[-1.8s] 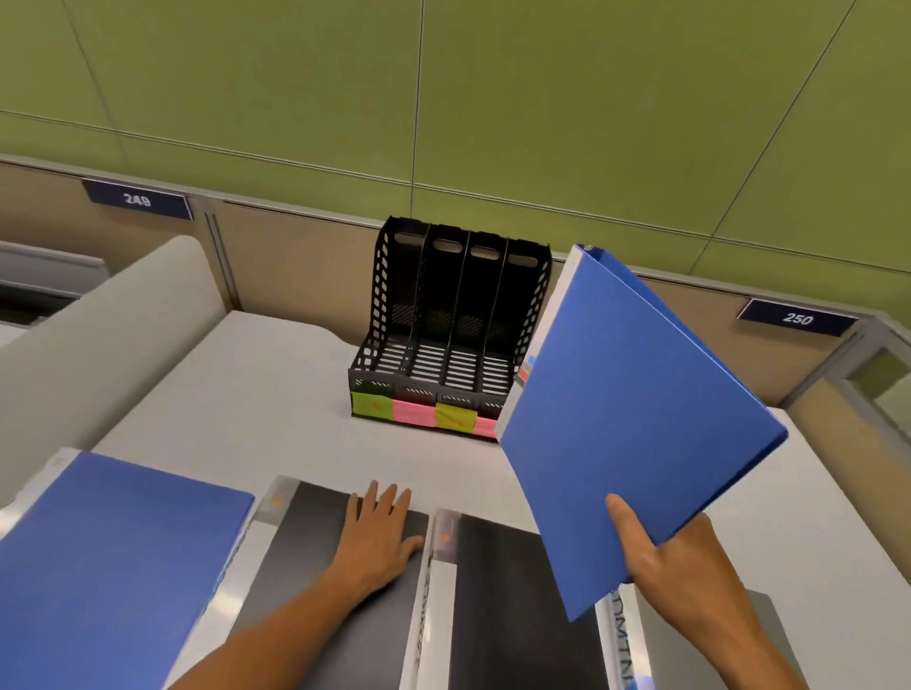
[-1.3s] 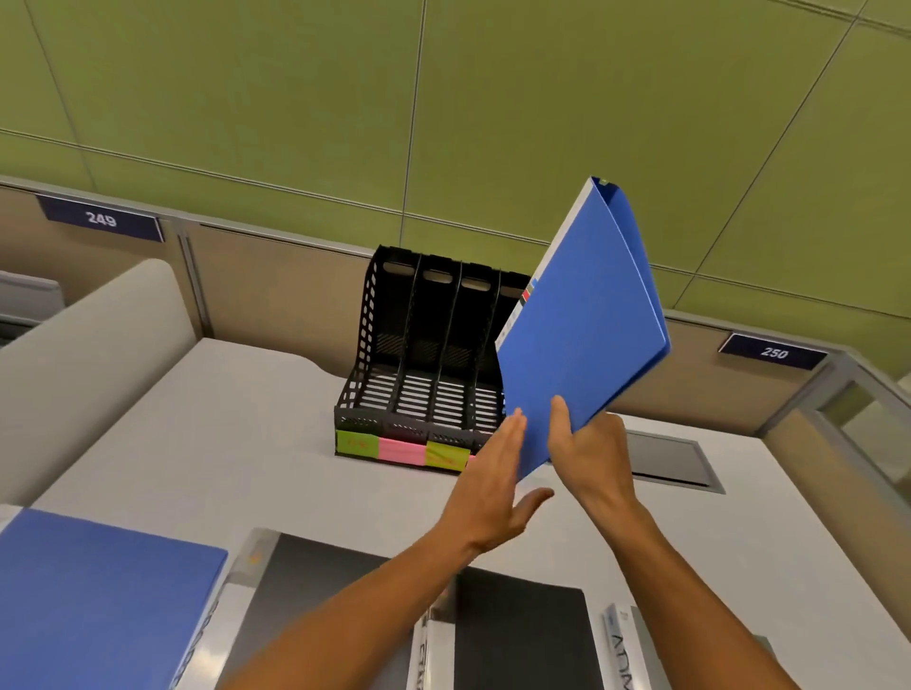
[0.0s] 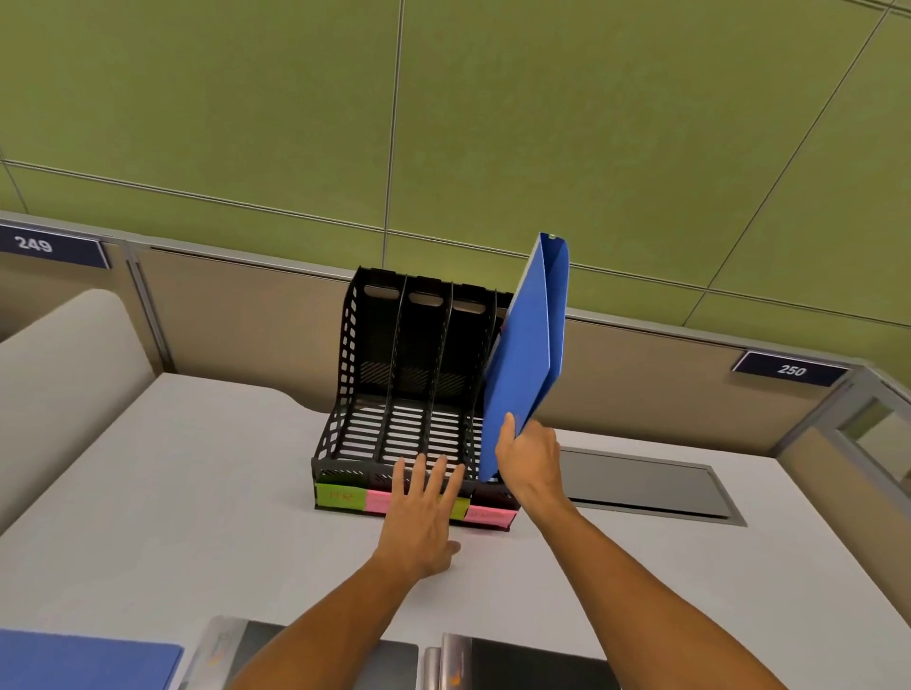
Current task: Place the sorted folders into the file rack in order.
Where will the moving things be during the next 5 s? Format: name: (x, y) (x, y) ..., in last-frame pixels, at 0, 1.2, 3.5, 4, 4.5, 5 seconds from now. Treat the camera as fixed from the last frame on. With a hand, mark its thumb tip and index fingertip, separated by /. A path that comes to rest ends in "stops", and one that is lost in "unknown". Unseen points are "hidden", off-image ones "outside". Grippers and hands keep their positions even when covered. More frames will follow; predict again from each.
blue ADMIN binder: (524, 356) (503, 374) stops
right hand: (512, 413)/(506, 440) (495, 441)/(502, 435) unknown

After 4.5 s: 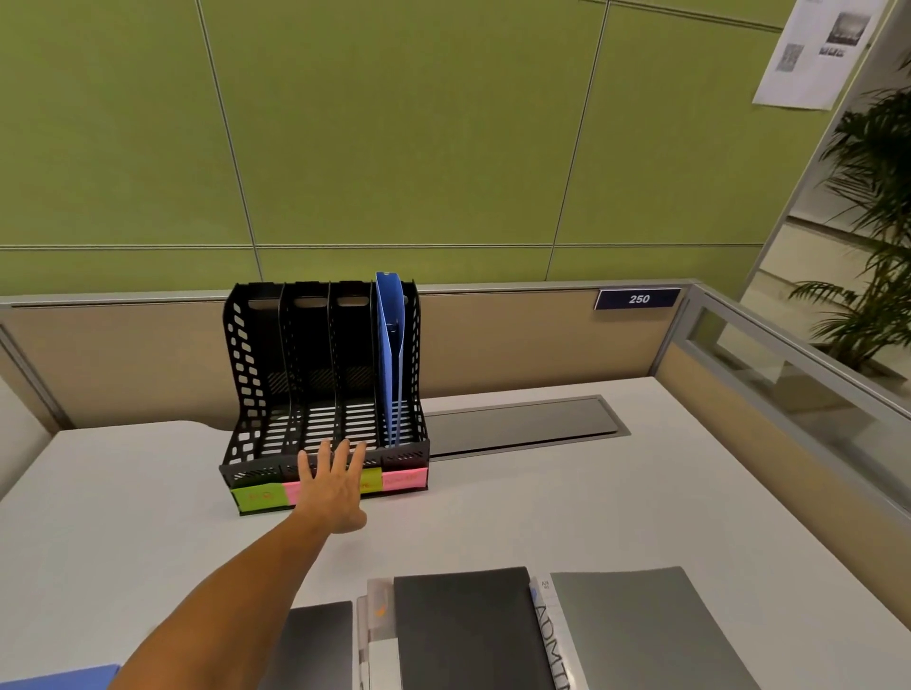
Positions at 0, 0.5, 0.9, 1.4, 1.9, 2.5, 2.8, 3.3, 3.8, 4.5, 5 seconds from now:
grey ADMIN binder: hidden hidden hidden hidden hidden (484, 298) (446, 297) (420, 310) (412, 341) (423, 342) (412, 342)

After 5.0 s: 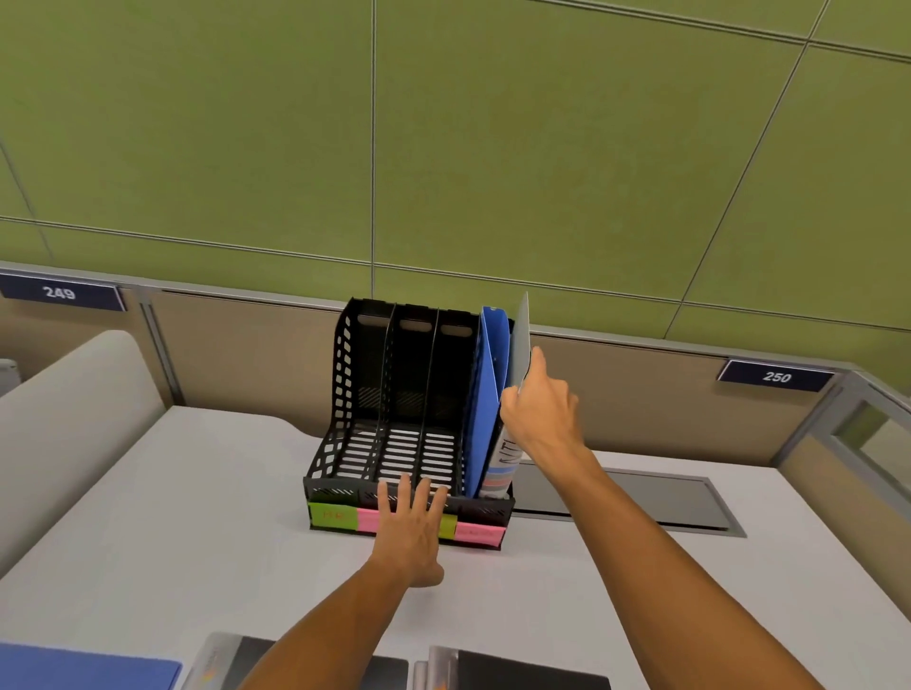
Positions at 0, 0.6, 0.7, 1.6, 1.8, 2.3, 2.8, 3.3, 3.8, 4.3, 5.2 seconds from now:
blue ADMIN binder: (485, 398) (485, 398) (486, 394) (492, 355) (533, 320) (590, 657) outside outside (804, 393) (563, 345) (528, 351)
grey ADMIN binder: (515, 387) (509, 395) (539, 407) stops
left hand: (433, 560)/(436, 484) (433, 560)/(437, 484) (434, 561)/(437, 484) (430, 559)/(444, 479) (431, 557)/(445, 476) (437, 563)/(445, 480) (430, 564)/(444, 482) (432, 570)/(444, 484) (433, 565)/(444, 482) (424, 562)/(441, 482) (432, 514)/(455, 479)
right hand: (520, 386)/(538, 351) (498, 396)/(513, 383) (489, 395)/(498, 410) (492, 364)/(496, 390) (589, 275)/(597, 322) (632, 530)/(616, 513) outside/(568, 673) outside (818, 580)/(861, 571) (516, 420)/(561, 412) (486, 392)/(525, 389)

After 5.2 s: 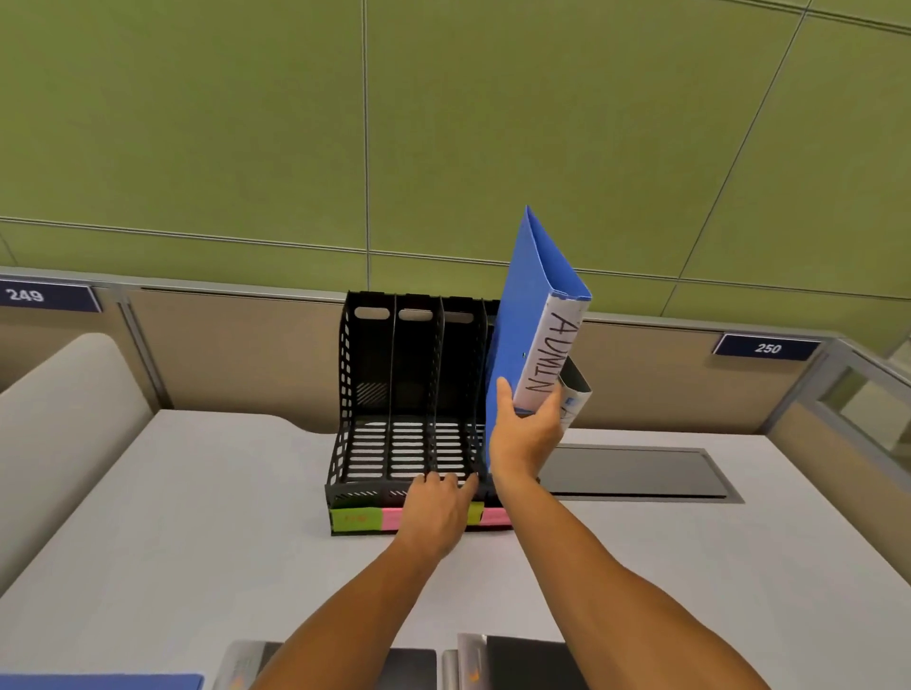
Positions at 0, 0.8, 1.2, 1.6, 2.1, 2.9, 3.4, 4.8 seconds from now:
blue ADMIN binder: (534, 334) (511, 347) (528, 353) (536, 344) (521, 354) (519, 353) (512, 340) (483, 390)
grey ADMIN binder: (572, 391) (572, 391) (572, 391) (572, 391) (572, 391) (572, 391) (572, 391) (530, 361)
left hand: (448, 503)/(468, 467) (449, 515)/(467, 475) (452, 514)/(470, 478) (448, 505)/(464, 486) (431, 503)/(453, 484) (425, 501)/(446, 483) (419, 495)/(441, 480) (411, 504)/(437, 482)
right hand: (501, 378)/(539, 373) (482, 399)/(526, 382) (510, 386)/(549, 368) (530, 371)/(563, 357) (503, 380)/(540, 355) (500, 383)/(539, 355) (493, 375)/(532, 350) (475, 388)/(483, 343)

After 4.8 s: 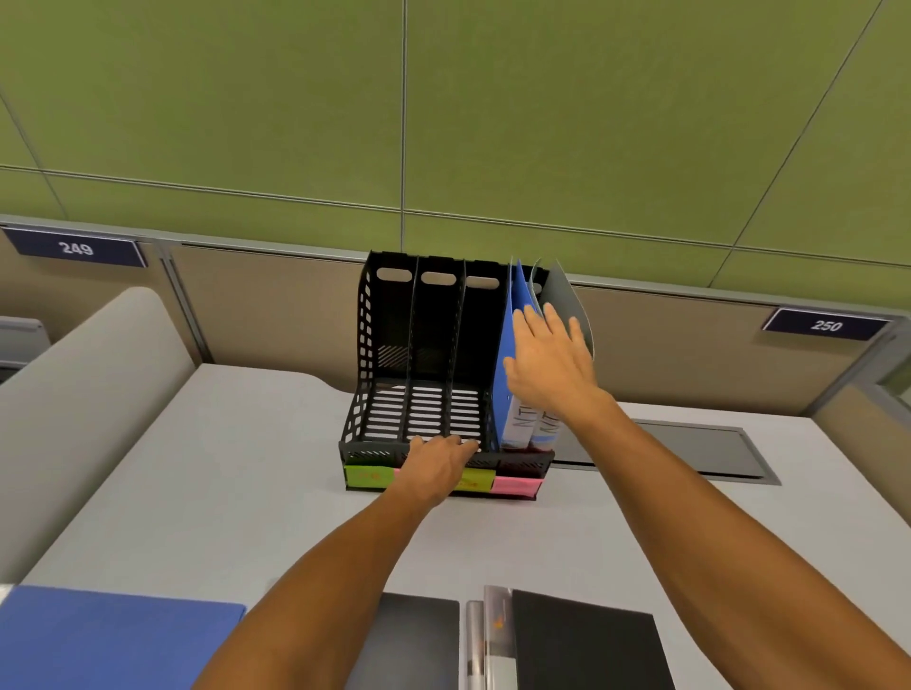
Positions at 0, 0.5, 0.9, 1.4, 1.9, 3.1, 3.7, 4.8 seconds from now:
grey ADMIN binder: (567, 327) (561, 361) stops
black FINANCE folder: (581, 646) (581, 646) outside outside outside (505, 481) (518, 276) (469, 330)
left hand: (438, 464)/(464, 445) (461, 515)/(476, 463) (479, 650)/(486, 656) outside/(553, 658) outside (375, 473)/(375, 431) (388, 468)/(380, 443) (384, 476)/(384, 444)
right hand: (508, 353)/(517, 307) (605, 670)/(637, 616) outside outside outside (562, 446)/(569, 474) (517, 302)/(515, 322) (452, 384)/(457, 383)

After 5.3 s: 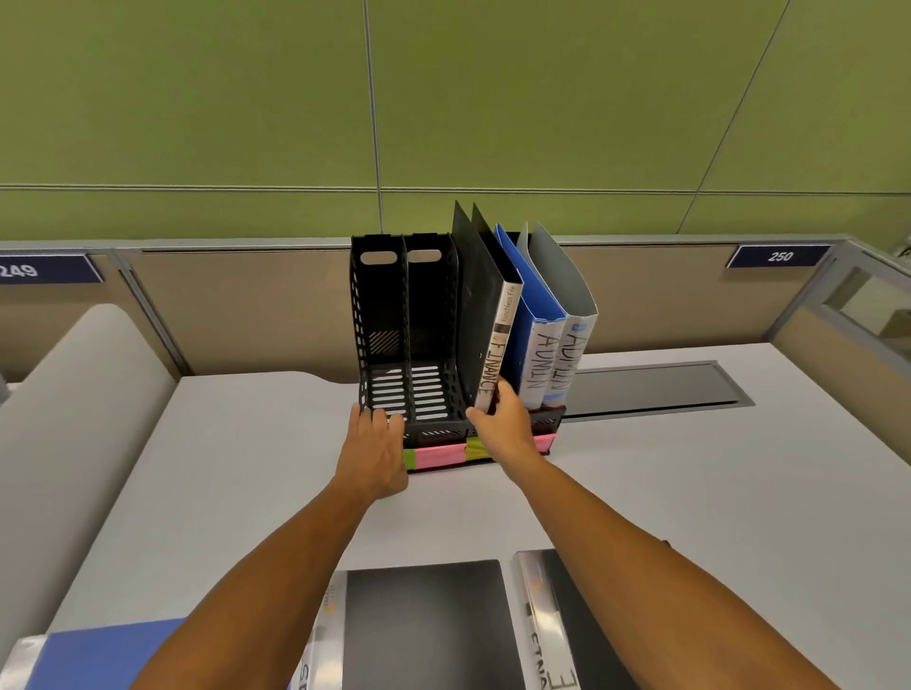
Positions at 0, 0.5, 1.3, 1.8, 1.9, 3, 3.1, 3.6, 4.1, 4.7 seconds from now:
black FINANCE folder: (576, 626) (636, 647) (678, 550) (657, 551) (651, 561) (611, 323) (592, 295) (505, 220) (500, 267) (494, 301)
left hand: (404, 466)/(394, 433) (399, 474)/(406, 406) stops
right hand: (467, 412)/(480, 378) (530, 660)/(578, 586) (728, 496)/(750, 471) (682, 685)/(730, 642) (673, 686)/(716, 644) (619, 426)/(646, 435) (599, 399)/(626, 407) (509, 300)/(521, 286) (490, 330)/(517, 307) (485, 330)/(497, 324)

